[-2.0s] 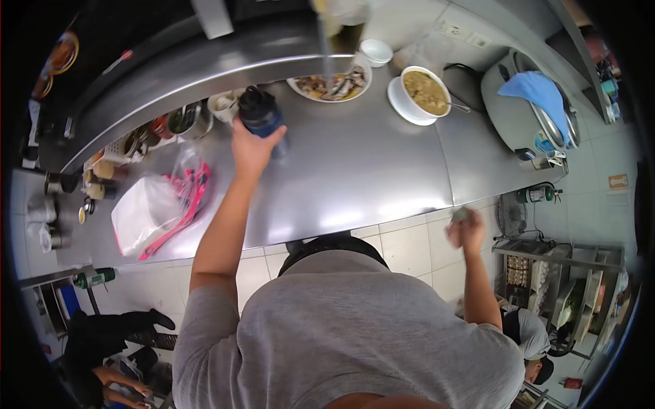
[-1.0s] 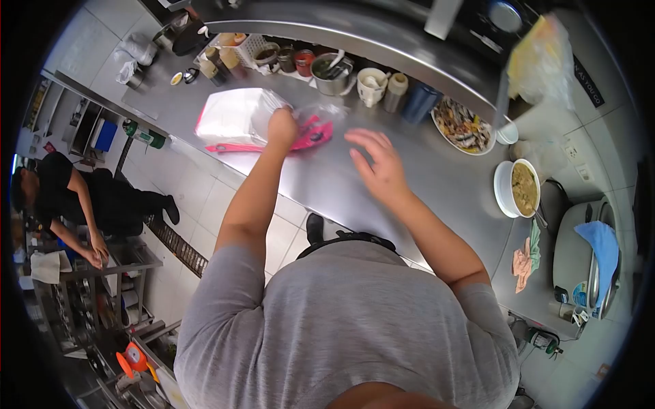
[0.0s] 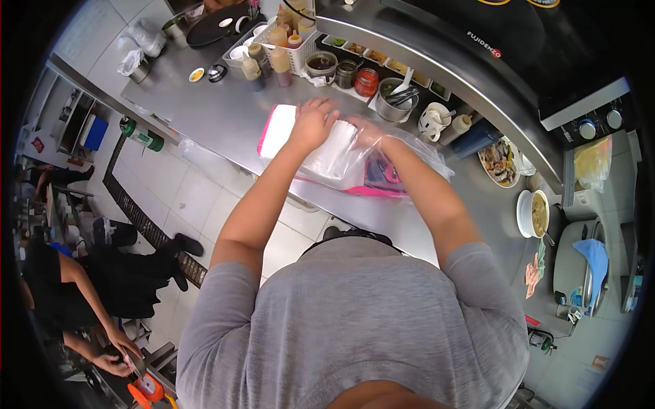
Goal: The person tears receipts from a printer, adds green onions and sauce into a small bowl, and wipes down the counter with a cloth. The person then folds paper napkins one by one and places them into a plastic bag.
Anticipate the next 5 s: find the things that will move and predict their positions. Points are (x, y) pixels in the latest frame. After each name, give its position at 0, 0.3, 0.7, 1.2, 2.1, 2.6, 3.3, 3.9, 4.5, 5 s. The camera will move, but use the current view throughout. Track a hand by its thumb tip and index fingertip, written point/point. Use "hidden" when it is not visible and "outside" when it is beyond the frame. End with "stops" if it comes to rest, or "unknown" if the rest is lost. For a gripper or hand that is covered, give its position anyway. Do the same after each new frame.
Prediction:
stack of white paper napkins: (338, 148) (351, 159) (498, 225) (500, 249) (510, 250) stops
white paper napkin: hidden hidden hidden hidden hidden hidden (565, 255) (531, 240) (586, 264) (579, 259)
left hand: (338, 116)/(336, 104) (322, 122)/(314, 109) (349, 129)/(343, 107) (465, 229)/(474, 214) (500, 246)/(494, 239) (494, 237)/(490, 230) (474, 227)/(478, 201) (433, 204)/(435, 194) (474, 239)/(490, 242) (490, 215)/(486, 213)
right hand: (349, 148)/(340, 123) (375, 173)/(370, 141) (515, 241)/(508, 229) (517, 252)/(532, 252) (497, 271)/(504, 262) (502, 258)/(504, 256) (489, 230)/(492, 220) (491, 236)/(496, 228) (515, 227)/(502, 225) (488, 229)/(489, 223)

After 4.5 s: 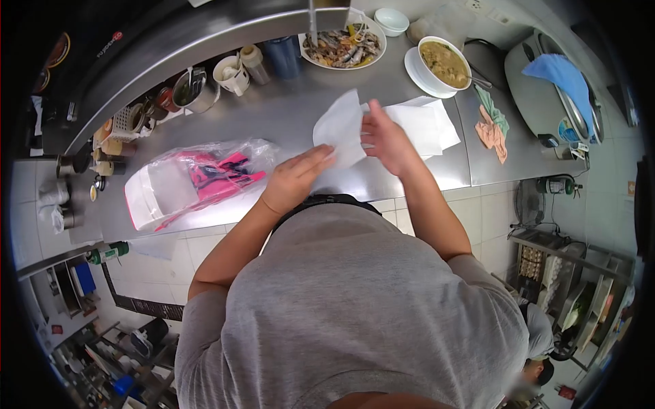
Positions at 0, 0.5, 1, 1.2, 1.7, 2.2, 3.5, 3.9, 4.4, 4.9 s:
white paper napkin: (340, 130) (274, 150) (318, 158) (316, 140) (302, 132) (302, 132) (302, 132) (302, 132) hidden hidden
white paper napkin: hidden hidden hidden hidden hidden (357, 125) (316, 128) (336, 142) (318, 140) (319, 142)
left hand: (312, 167)/(333, 157) (304, 128)/(317, 123) (273, 131)/(277, 134) (271, 134)/(272, 135) (308, 165)/(307, 139) (348, 156)/(346, 127) (285, 121)/(329, 118) (301, 125)/(317, 131) (283, 145)/(284, 144) (283, 146)/(283, 144)
right hand: (368, 110)/(358, 118) (321, 143)/(322, 134) (378, 113)/(376, 110) (328, 145)/(324, 129) (368, 147)/(372, 126) (362, 134)/(360, 135) (322, 139)/(321, 136) (368, 120)/(353, 117) (366, 121)/(371, 119) (371, 137)/(370, 129)

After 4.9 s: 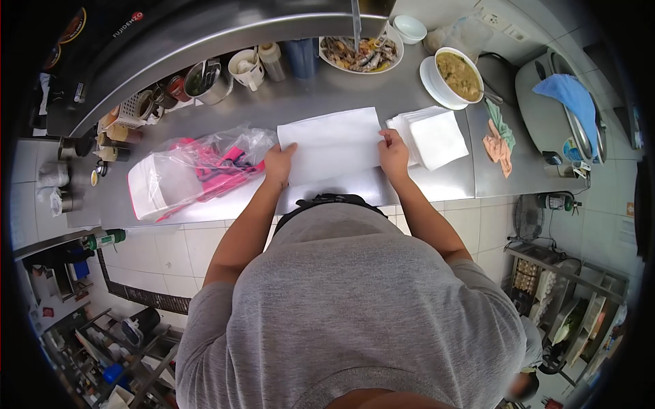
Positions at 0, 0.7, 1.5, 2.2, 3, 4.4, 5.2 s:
white paper napkin: hidden hidden hidden (422, 134) (349, 155) (316, 146) (333, 144)
left hand: (295, 145)/(294, 143) (295, 143)/(293, 143) (326, 161)/(331, 144) (484, 296)/(432, 295) (357, 157)/(354, 138) (308, 115)/(312, 94) (288, 133)/(284, 130)
right hand: (382, 143)/(382, 135) (380, 140)/(379, 134) (412, 144)/(418, 136) (420, 121)/(418, 122) (362, 143)/(355, 148) (389, 166)/(388, 160) (375, 121)/(376, 114)

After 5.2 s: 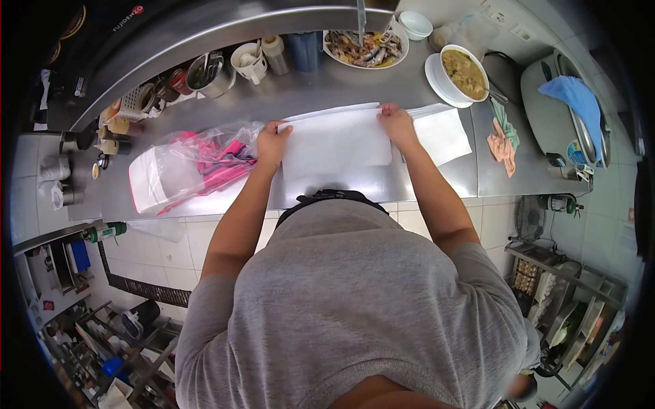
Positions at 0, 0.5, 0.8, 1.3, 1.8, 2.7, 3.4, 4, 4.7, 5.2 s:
white paper napkin: (336, 139) (336, 137) (334, 136) (378, 134) (378, 134) (378, 134) (378, 134) (378, 134) hidden hidden
white paper napkin: hidden hidden hidden hidden (450, 146) (409, 144) (376, 155) (422, 165) (362, 142) (361, 140)
left hand: (290, 127)/(286, 124) (292, 122)/(284, 126) (292, 123)/(283, 124) (360, 163)/(361, 135) (404, 132)/(403, 125) (369, 142)/(360, 127) (326, 156)/(327, 146) (363, 149)/(353, 138) (300, 129)/(291, 131) (300, 126)/(289, 127)
right hand: (379, 116)/(380, 110) (379, 110)/(384, 101) (343, 131)/(341, 118) (423, 141)/(427, 136) (431, 127)/(426, 132) (382, 137)/(379, 120) (438, 131)/(439, 121) (372, 155)/(362, 127) (388, 116)/(385, 107) (387, 115)/(385, 105)

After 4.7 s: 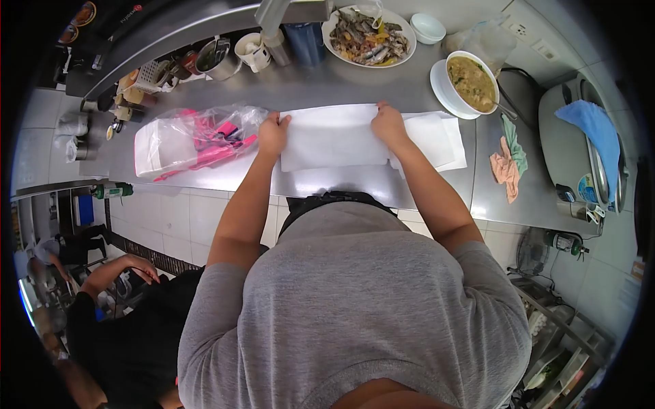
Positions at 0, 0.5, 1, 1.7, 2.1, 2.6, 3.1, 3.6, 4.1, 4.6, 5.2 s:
white paper napkin: hidden hidden hidden (382, 149) (374, 161) (367, 154) (336, 130) (330, 133) (328, 134) (327, 138) (331, 135)
left hand: (289, 119)/(281, 121) (290, 117)/(280, 117) (316, 119)/(308, 103) (351, 118)/(372, 122) (336, 121)/(362, 123) (341, 123)/(346, 126) (293, 151)/(293, 155) (292, 155)/(291, 160) (291, 156)/(291, 160) (288, 154)/(290, 158) (288, 158)/(276, 159)
right hand: (379, 116)/(378, 107) (377, 115)/(377, 105) (341, 140)/(346, 119) (375, 140)/(369, 142) (365, 138)/(360, 143) (369, 138)/(366, 139) (375, 156)/(372, 159) (381, 148)/(378, 153) (382, 145)/(383, 150) (383, 157)/(382, 159) (392, 153)/(398, 150)

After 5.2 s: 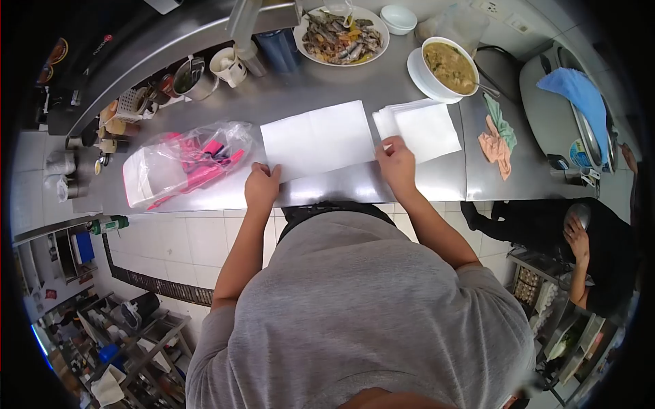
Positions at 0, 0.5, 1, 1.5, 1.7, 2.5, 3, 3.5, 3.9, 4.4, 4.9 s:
white paper napkin: (318, 140) (333, 138) (333, 138) (333, 138) (333, 138) (333, 138) (333, 138) hidden hidden hidden hidden
white paper napkin: hidden hidden (371, 142) (339, 153) (332, 177) (343, 138) (334, 161) (320, 143) (318, 141) (322, 137) (322, 137)
left hand: (278, 168)/(266, 171) (301, 154)/(290, 147) (360, 146)/(330, 118) (324, 133)/(334, 143) (315, 140)/(340, 151) (326, 158)/(335, 125) (314, 138)/(320, 135) (273, 134)/(266, 144) (271, 131)/(263, 138) (323, 129)/(309, 103) (368, 138)/(353, 109)
right hand: (380, 148)/(386, 145) (411, 136)/(412, 137) (378, 136)/(373, 137) (352, 173)/(351, 169) (347, 192)/(345, 189) (356, 140)/(346, 143) (371, 146)/(369, 151) (363, 101)/(360, 97) (358, 99)/(358, 84) (397, 141)/(406, 130) (407, 136)/(409, 134)

